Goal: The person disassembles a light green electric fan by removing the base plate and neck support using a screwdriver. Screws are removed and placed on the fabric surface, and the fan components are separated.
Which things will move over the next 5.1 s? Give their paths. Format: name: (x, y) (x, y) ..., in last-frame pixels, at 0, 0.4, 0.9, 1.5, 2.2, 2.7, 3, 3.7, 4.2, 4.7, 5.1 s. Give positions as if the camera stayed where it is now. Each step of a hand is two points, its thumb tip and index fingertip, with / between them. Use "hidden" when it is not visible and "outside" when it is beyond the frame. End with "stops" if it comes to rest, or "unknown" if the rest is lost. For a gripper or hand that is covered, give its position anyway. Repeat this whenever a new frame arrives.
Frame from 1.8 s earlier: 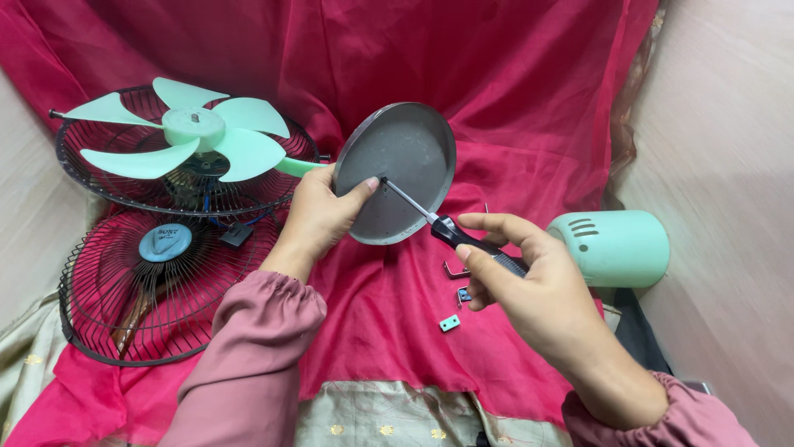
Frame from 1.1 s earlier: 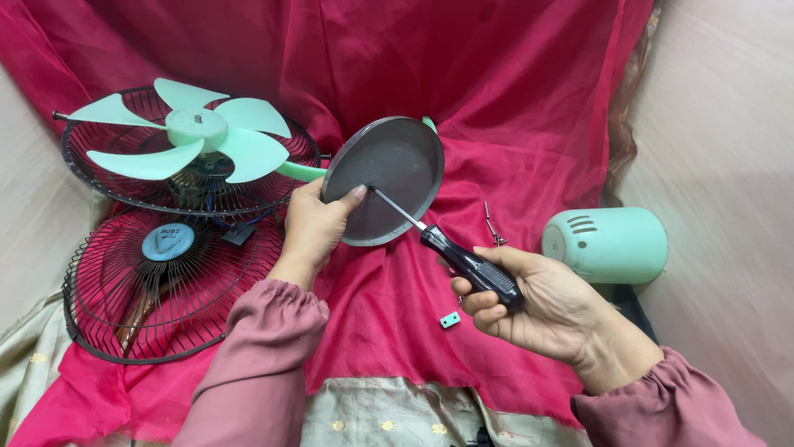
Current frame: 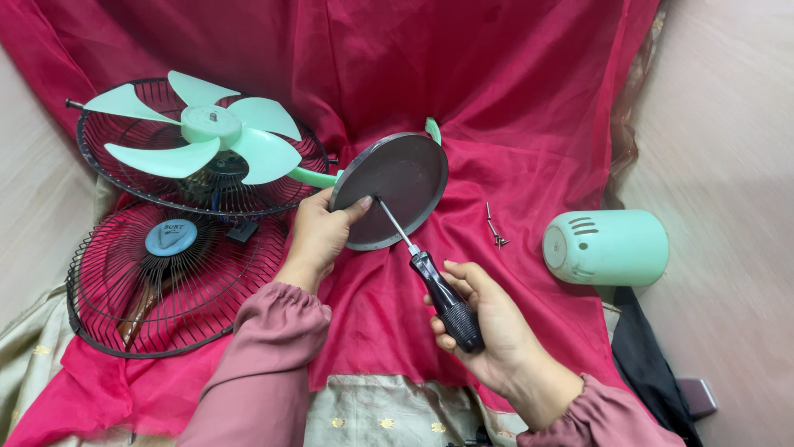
black-handled screwdriver: (427, 271) (421, 276) (420, 282) (403, 287) (416, 279) (410, 282) (407, 286) (415, 283) (411, 286) stops
small dark screw: (377, 196) (374, 205) (374, 209) (373, 207) (370, 207) stops
left hand: (368, 199)/(366, 193) (366, 209)/(366, 199) (366, 213)/(364, 202) (391, 239)/(386, 249) (394, 242)/(395, 247) (395, 236)/(392, 246) (381, 238)/(395, 238) (381, 231)/(403, 231) (377, 228)/(390, 227) (392, 232)/(397, 238) (375, 227)/(392, 230)
right hand: (453, 262)/(433, 282) (437, 273)/(406, 288) (441, 278)/(407, 294) (396, 316)/(404, 296) (449, 273)/(422, 293) (434, 290)/(414, 300) (438, 302)/(405, 315) (445, 293)/(405, 302) (441, 290)/(401, 311) (425, 309)/(412, 304) (439, 295)/(409, 307)

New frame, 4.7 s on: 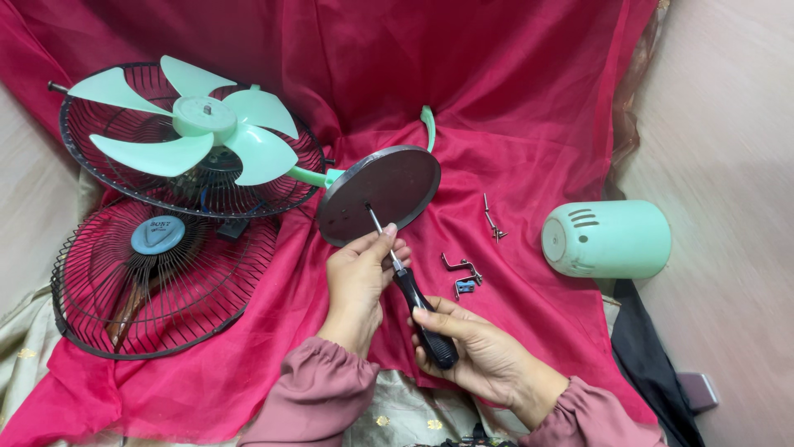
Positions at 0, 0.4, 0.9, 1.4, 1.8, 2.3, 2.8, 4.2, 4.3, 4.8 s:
black-handled screwdriver: (408, 284) (406, 281) (412, 280) (410, 279) (404, 286) (399, 286) (410, 280) (456, 274) (464, 272) (553, 239)
left hand: (390, 228)/(395, 233) (372, 222)/(390, 225) (371, 218)/(391, 225) (397, 228)/(403, 242) (371, 220)/(395, 230) (365, 212)/(378, 219) (373, 215)/(375, 215) (371, 217)/(376, 219) (387, 226)/(389, 231) (456, 211)/(449, 221)
right hand: (423, 307)/(410, 302) (438, 293)/(407, 305) (453, 282)/(422, 297) (429, 299)/(411, 293) (433, 303)/(410, 316) (435, 304)/(403, 309) (456, 284)/(429, 300) (469, 293)/(460, 276) (478, 289)/(467, 272) (577, 254)/(554, 263)

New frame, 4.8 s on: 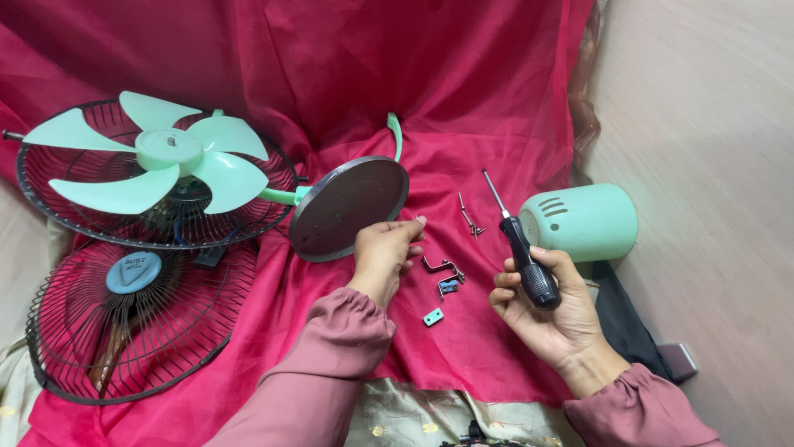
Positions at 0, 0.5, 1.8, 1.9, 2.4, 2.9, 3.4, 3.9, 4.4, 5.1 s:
black-handled screwdriver: (515, 236) (449, 265) (383, 301) (386, 300) (387, 296) (389, 288) (391, 282) (390, 284) (394, 284) (382, 294)
fan head with green blades, rear grille and neck support: (165, 163) (165, 163) (140, 167) stops
left hand: (422, 218)/(417, 229) (324, 258)/(300, 255) (316, 231)/(311, 235) (318, 224)/(311, 232) (320, 226)/(311, 233) (321, 226)/(312, 234) (317, 229)/(310, 237) stops
right hand: (538, 248)/(518, 259) (463, 280)/(452, 263) (394, 333)/(383, 290) (396, 330)/(386, 285) (396, 325)/(387, 283) (400, 299)/(387, 293) (399, 295)/(401, 266) (414, 274)/(379, 292) (395, 300)/(392, 288) (388, 318)/(379, 298)

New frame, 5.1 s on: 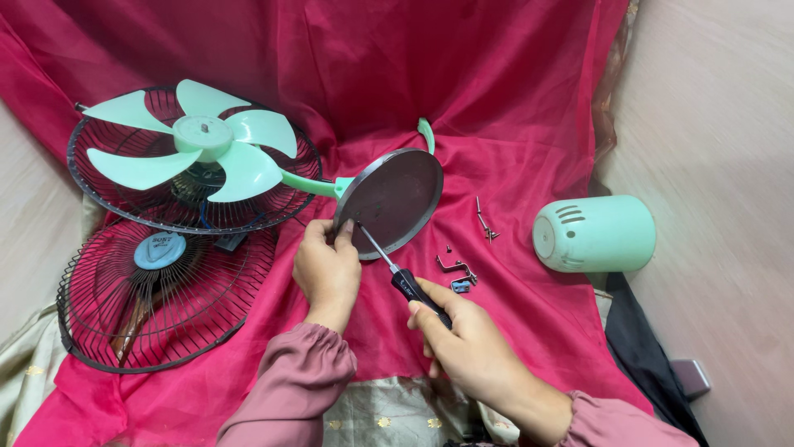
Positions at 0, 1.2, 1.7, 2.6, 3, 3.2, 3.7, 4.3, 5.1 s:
black-handled screwdriver: (409, 288) (403, 288) (398, 292) (404, 303) (407, 297) (405, 300) (409, 290) (402, 295) (410, 287)
left hand: (348, 222)/(339, 229) (373, 238)/(371, 246) (352, 230)/(309, 237) (340, 234)/(331, 233) (342, 234)/(335, 237) (339, 234)/(335, 238) (352, 233)/(334, 246) (359, 234)/(357, 240) (359, 231)/(344, 237)
right hand: (414, 311)/(405, 292) (419, 295)/(405, 285) (426, 287)/(394, 301) (441, 311)/(401, 324) (433, 288)/(399, 304) (425, 299)/(416, 293) (413, 312)/(444, 242) (419, 299)/(402, 282) (396, 311)/(408, 266)

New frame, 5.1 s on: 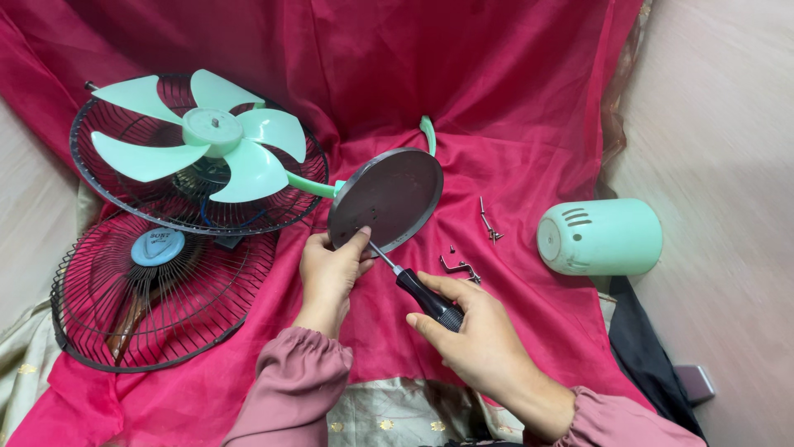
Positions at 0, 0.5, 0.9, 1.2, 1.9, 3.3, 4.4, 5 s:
right hand: (401, 311)/(413, 265) (442, 301)/(423, 289) (424, 302)/(407, 308) (413, 319)/(424, 286) (426, 301)/(409, 304) (431, 302)/(414, 321) (412, 325)/(428, 297) (433, 297)/(403, 313)

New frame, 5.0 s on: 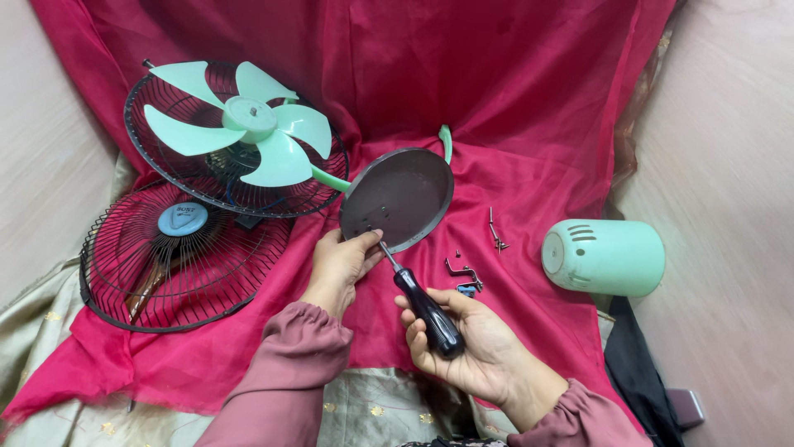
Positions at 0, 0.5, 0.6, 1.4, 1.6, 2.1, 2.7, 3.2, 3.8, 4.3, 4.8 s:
black-handled screwdriver: (413, 291) (403, 294) (400, 294) (412, 294) (415, 295) (450, 270) (478, 273) (502, 259) (405, 303) (468, 275) (473, 275)
round gray metal base plate: (397, 201) (397, 198) (396, 197) (401, 206) (401, 208) (400, 209) (353, 169) (369, 191) (346, 188) (267, 156) (307, 166)
fan head with green blades, rear grille and neck support: (243, 128) (245, 125) (243, 125) (255, 127) (272, 132) stops
small dark screw: hidden (371, 224) (370, 222) (385, 229) (385, 230) (386, 217) (387, 200) (392, 225) (388, 224) (318, 187) (376, 186)
left hand: (377, 231)/(371, 226) (380, 237)/(371, 228) (377, 237)/(372, 230) (393, 240)/(386, 229) (388, 240)/(383, 231) (365, 219)/(369, 222) (327, 195)/(331, 202) (333, 216)/(330, 216) (312, 216)/(310, 212) (245, 198)/(240, 203) (278, 218)/(276, 213)
right hand: (433, 290)/(404, 303) (443, 287)/(411, 314) (433, 306)/(397, 322) (427, 298)/(401, 318) (432, 302)/(419, 305) (457, 288)/(456, 295) (457, 294)/(466, 292) (473, 280)/(480, 290) (408, 327)/(404, 297) (467, 307)/(463, 290) (462, 303)/(468, 290)

